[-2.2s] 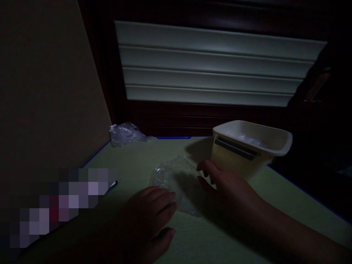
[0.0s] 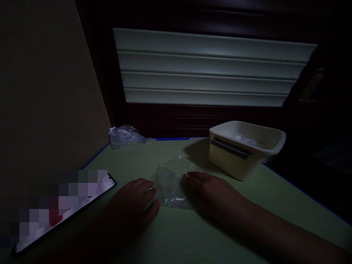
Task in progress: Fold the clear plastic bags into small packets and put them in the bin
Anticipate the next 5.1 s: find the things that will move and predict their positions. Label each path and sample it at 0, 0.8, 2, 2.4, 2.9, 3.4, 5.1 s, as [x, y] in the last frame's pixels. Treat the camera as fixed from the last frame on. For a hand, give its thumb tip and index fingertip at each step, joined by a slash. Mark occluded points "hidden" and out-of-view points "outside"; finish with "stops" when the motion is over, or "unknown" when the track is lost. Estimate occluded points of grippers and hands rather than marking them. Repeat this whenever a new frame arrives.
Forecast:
clear plastic bag: [175, 185] [175, 213] [177, 217] [178, 216] [178, 217] [180, 218] [184, 217]
left hand: [154, 198]/[158, 197] [157, 197]/[164, 197] [149, 186]/[154, 181] [148, 187]/[149, 173] [147, 188]/[150, 180] [147, 189]/[153, 194] [150, 200]/[157, 202]
right hand: [192, 187]/[182, 184] [191, 201]/[173, 199] [190, 180]/[191, 176] [193, 179]/[192, 182] [193, 178]/[191, 175] [198, 180]/[191, 182] [209, 182]/[203, 185]

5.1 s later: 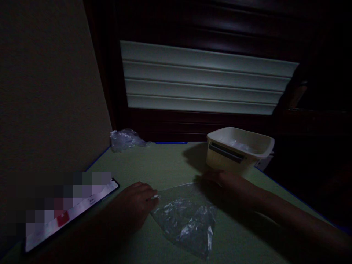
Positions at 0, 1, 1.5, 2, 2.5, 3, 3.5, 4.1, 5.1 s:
clear plastic bag: [184, 217] [183, 209] [183, 209] [183, 212] [185, 209] [179, 203] [187, 207] [184, 204] [179, 204]
left hand: [152, 201]/[158, 203] [158, 195]/[158, 201] [156, 199]/[159, 199] [156, 198]/[161, 205] [149, 209]/[164, 216] [158, 210]/[166, 212] [154, 208]/[166, 212] [150, 203]/[164, 211] [158, 202]/[162, 199]
right hand: [207, 184]/[201, 187] [194, 179]/[194, 176] [197, 189]/[196, 187] [203, 190]/[197, 193] [202, 189]/[199, 200] [175, 231]/[166, 204] [207, 214]/[195, 197] [199, 192]/[198, 190] [194, 201]/[188, 184]

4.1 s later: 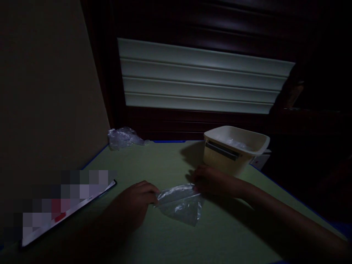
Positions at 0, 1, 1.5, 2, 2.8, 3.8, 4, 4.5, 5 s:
clear plastic bag: [180, 201] [175, 200] [176, 201] [180, 201] [184, 199] [174, 199] [174, 199] [175, 195] [176, 192]
left hand: [147, 200]/[161, 207] [155, 199]/[159, 196] [153, 200]/[161, 202] [149, 224]/[167, 220] [165, 231]/[174, 215] [162, 220]/[175, 210] [161, 216]/[174, 211] [164, 209]/[175, 205] [173, 205]/[174, 210]
right hand: [195, 189]/[194, 187] [191, 198]/[185, 181] [196, 192]/[194, 194] [203, 191]/[193, 191] [208, 224]/[201, 191] [184, 204]/[178, 204] [186, 207]/[179, 209] [185, 199]/[183, 206] [190, 209]/[177, 205]

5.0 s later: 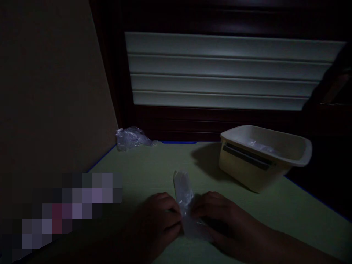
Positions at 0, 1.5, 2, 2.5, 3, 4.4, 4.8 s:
clear plastic bag: [186, 205] [190, 196] [193, 198] [194, 200] [194, 202] [184, 221] [183, 221]
left hand: [183, 221]/[184, 228] [184, 213]/[191, 213] [184, 219]/[191, 213] [174, 218]/[194, 213] [173, 220]/[193, 215] [176, 206]/[186, 192] [177, 209]/[174, 212]
right hand: [204, 229]/[188, 222] [197, 213]/[191, 213] [205, 206]/[197, 209] [207, 214]/[193, 213] [208, 216]/[198, 216] [193, 216]/[190, 214] [191, 216]/[191, 220]

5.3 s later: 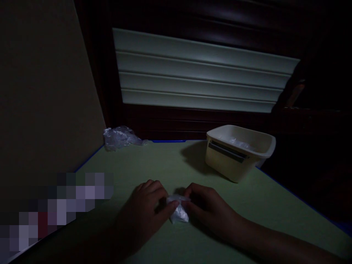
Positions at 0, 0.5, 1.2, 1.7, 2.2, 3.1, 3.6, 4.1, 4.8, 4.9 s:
clear plastic bag: [178, 208] [173, 195] [177, 199] [229, 139] [224, 141] hidden hidden hidden hidden hidden
clear plastic bag: [141, 142] [141, 142] [141, 142] [141, 142] [141, 142] [141, 142] [141, 142] [143, 143] [146, 145] [151, 164]
left hand: [174, 201]/[167, 207] [169, 193]/[166, 199] [169, 204]/[166, 211] [167, 206]/[165, 213] [166, 207]/[166, 213] [152, 192]/[157, 187] [156, 167]/[155, 161] unknown
right hand: [183, 203]/[184, 205] [184, 196]/[183, 196] [183, 193]/[181, 197] [240, 138]/[232, 135] [221, 137]/[219, 135] [170, 177]/[167, 168] [171, 184]/[167, 174] [171, 182]/[167, 174] [170, 183]/[167, 174] [171, 177]/[170, 169]

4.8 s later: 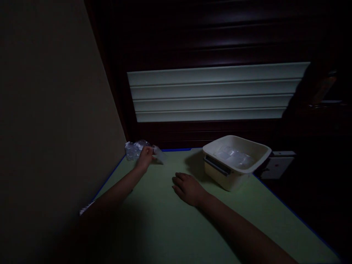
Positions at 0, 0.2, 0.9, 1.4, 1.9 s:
clear plastic bag: [157, 154] [160, 171] [166, 191] [166, 190] [170, 187]
left hand: [155, 149]/[154, 147] [152, 161]/[153, 159] [160, 183]/[157, 186] [163, 187]/[162, 187] [161, 185]/[158, 186]
right hand: [173, 189]/[171, 181] [174, 184]/[173, 177] [169, 188]/[170, 188] [172, 184]/[173, 180] [176, 177]/[176, 184]

